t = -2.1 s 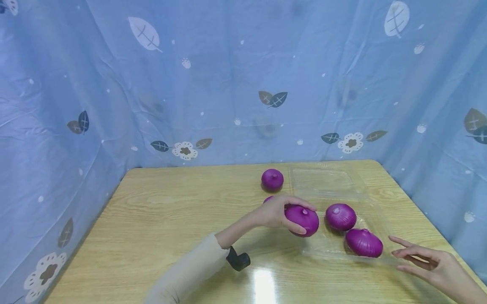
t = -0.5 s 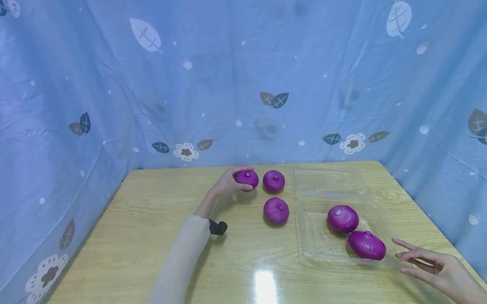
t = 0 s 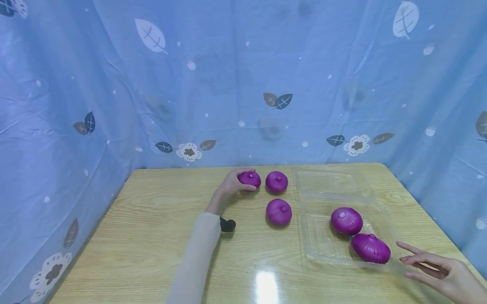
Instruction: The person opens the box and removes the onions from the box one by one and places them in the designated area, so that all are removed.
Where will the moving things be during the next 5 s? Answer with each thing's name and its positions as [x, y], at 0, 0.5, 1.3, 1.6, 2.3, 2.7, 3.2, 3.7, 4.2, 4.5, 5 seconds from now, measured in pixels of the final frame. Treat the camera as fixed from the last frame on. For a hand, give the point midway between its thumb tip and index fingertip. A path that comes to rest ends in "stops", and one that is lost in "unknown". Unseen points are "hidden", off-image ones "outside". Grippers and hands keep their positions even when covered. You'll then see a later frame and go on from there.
left hand: [257, 180] [257, 180] [255, 180] [253, 180] [250, 180] [249, 178] [249, 170] [292, 197] [339, 217] [351, 218] [359, 226]

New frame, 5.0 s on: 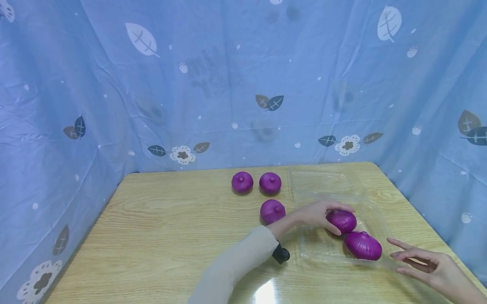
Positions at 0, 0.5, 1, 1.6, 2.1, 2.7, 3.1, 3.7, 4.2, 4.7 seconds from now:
purple onion: [341, 221] [344, 221] [341, 225] [335, 216] [329, 217] [310, 217] [294, 218] [256, 216] [241, 213] [236, 211]
left hand: [350, 224] [354, 221] [351, 232] [347, 221] [343, 222] [325, 219] [308, 221] [267, 221] [249, 218] [245, 215]

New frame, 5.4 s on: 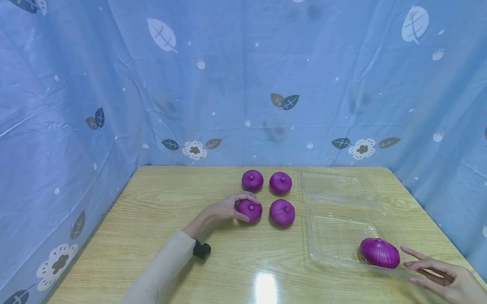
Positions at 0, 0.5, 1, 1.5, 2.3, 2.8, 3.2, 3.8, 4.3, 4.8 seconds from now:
left hand: [255, 212] [252, 211] [250, 210] [250, 209] [252, 189] [303, 194] [340, 200] [365, 199] [377, 216] [390, 242]

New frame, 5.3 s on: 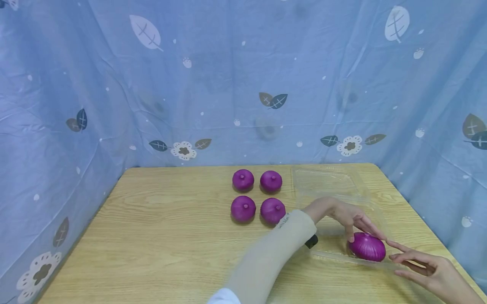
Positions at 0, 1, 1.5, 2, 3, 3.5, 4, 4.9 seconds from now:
purple onion: [367, 247] [366, 240] [373, 221] [332, 212] [234, 214] [209, 192] [208, 184] [210, 183]
left hand: [372, 243] [373, 242] [384, 225] [346, 215] [239, 215] [213, 193] [214, 184] [215, 182]

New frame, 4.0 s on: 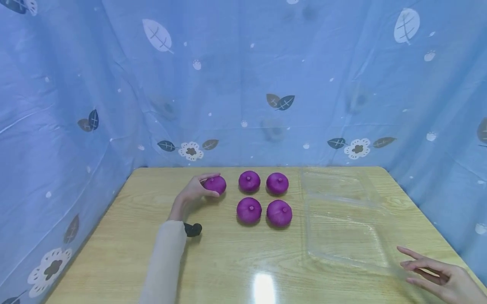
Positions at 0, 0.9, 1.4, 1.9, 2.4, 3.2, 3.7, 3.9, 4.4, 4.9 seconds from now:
left hand: [220, 185] [222, 183] [221, 182] [216, 181] [182, 173] [182, 192] [176, 201] [179, 200] [181, 200] [204, 199]
right hand: [410, 274] [410, 275] [410, 274] [411, 274] [420, 212] [379, 213] stops

